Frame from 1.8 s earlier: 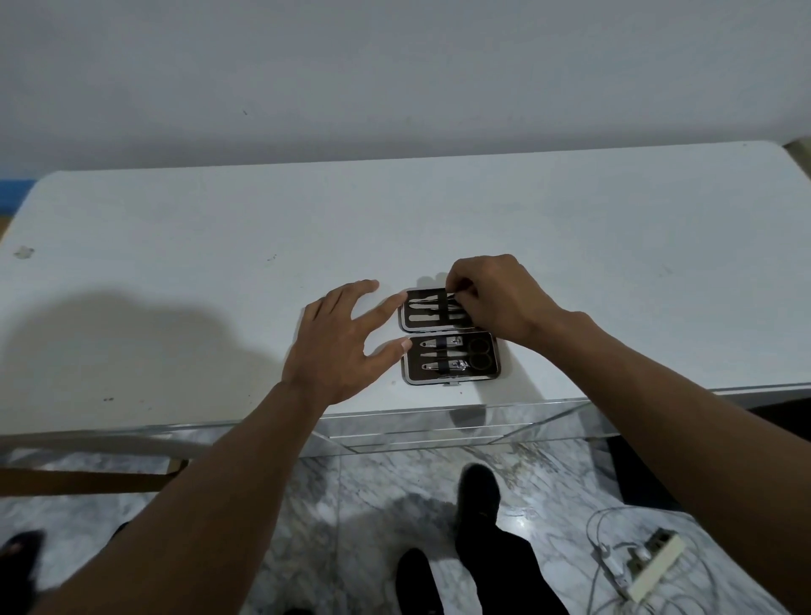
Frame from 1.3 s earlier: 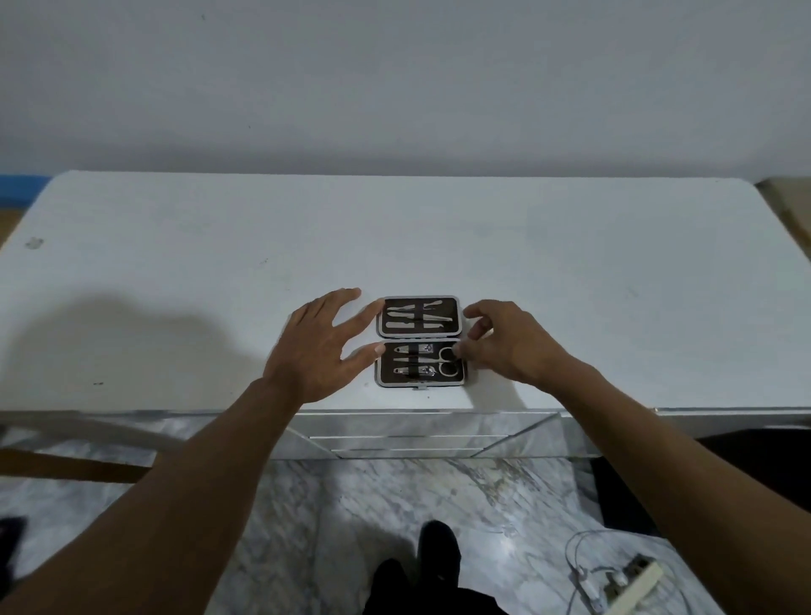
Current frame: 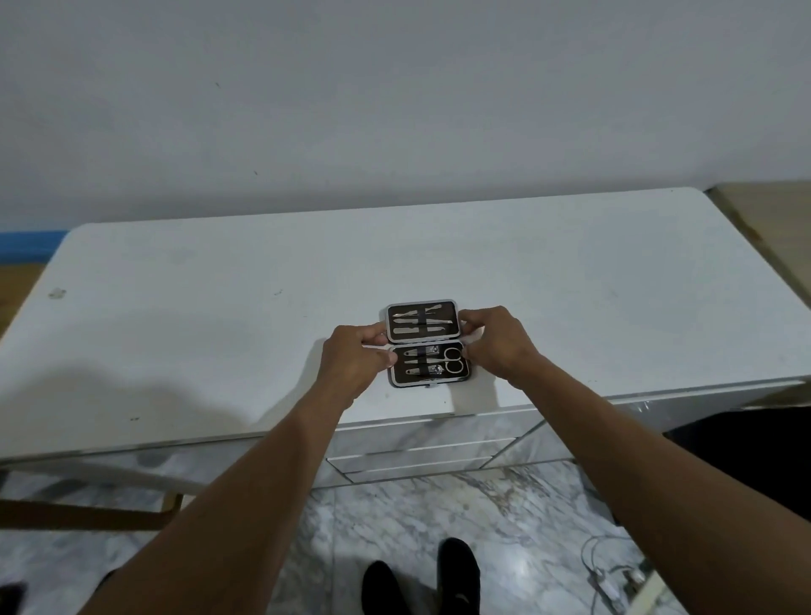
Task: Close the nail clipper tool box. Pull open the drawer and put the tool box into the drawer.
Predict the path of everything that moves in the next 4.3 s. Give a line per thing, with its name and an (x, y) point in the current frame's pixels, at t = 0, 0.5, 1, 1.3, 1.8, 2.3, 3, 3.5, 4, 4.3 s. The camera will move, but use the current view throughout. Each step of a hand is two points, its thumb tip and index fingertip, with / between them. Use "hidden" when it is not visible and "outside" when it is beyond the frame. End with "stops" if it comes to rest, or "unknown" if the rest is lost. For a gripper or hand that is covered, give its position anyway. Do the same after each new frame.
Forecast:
brown checkered manicure case: (427, 344) (426, 341) (428, 344) (431, 359) stops
white drawer: (431, 431) (431, 431) (431, 431) (431, 431) (431, 431) (431, 431) (431, 435) (435, 462) (445, 567) (450, 600)
left hand: (394, 361)/(386, 325) (392, 360)/(384, 325) (400, 332)/(398, 321) (406, 355)/(402, 348) (401, 373)/(393, 356) (403, 375)/(388, 347) (415, 472)/(382, 422) (413, 497)/(383, 449) outside/(388, 566) outside/(390, 607)
right hand: (468, 348)/(455, 339) (461, 348)/(453, 312) (452, 321)/(452, 321) (455, 346)/(460, 352) (453, 368)/(458, 348) (457, 368)/(460, 345) (452, 455)/(470, 408) (458, 474)/(472, 437) (480, 610)/(495, 548) outside/(500, 591)

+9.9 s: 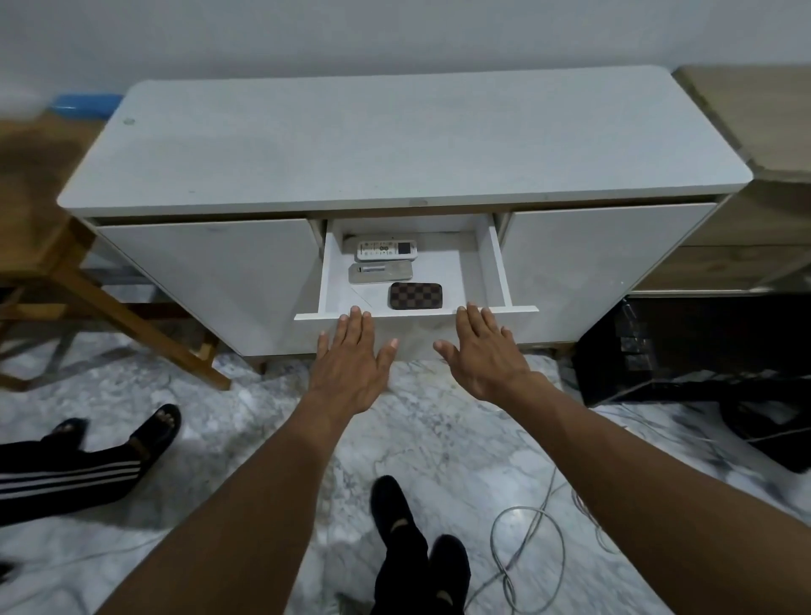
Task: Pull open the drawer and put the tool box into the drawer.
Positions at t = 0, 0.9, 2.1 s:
white drawer: (417, 328) (413, 280) (411, 239)
left hand: (391, 340)/(364, 310) (387, 285)/(367, 256) (386, 240)/(366, 214)
right hand: (439, 338)/(463, 306) (431, 287)/(454, 252) (428, 251)/(450, 210)

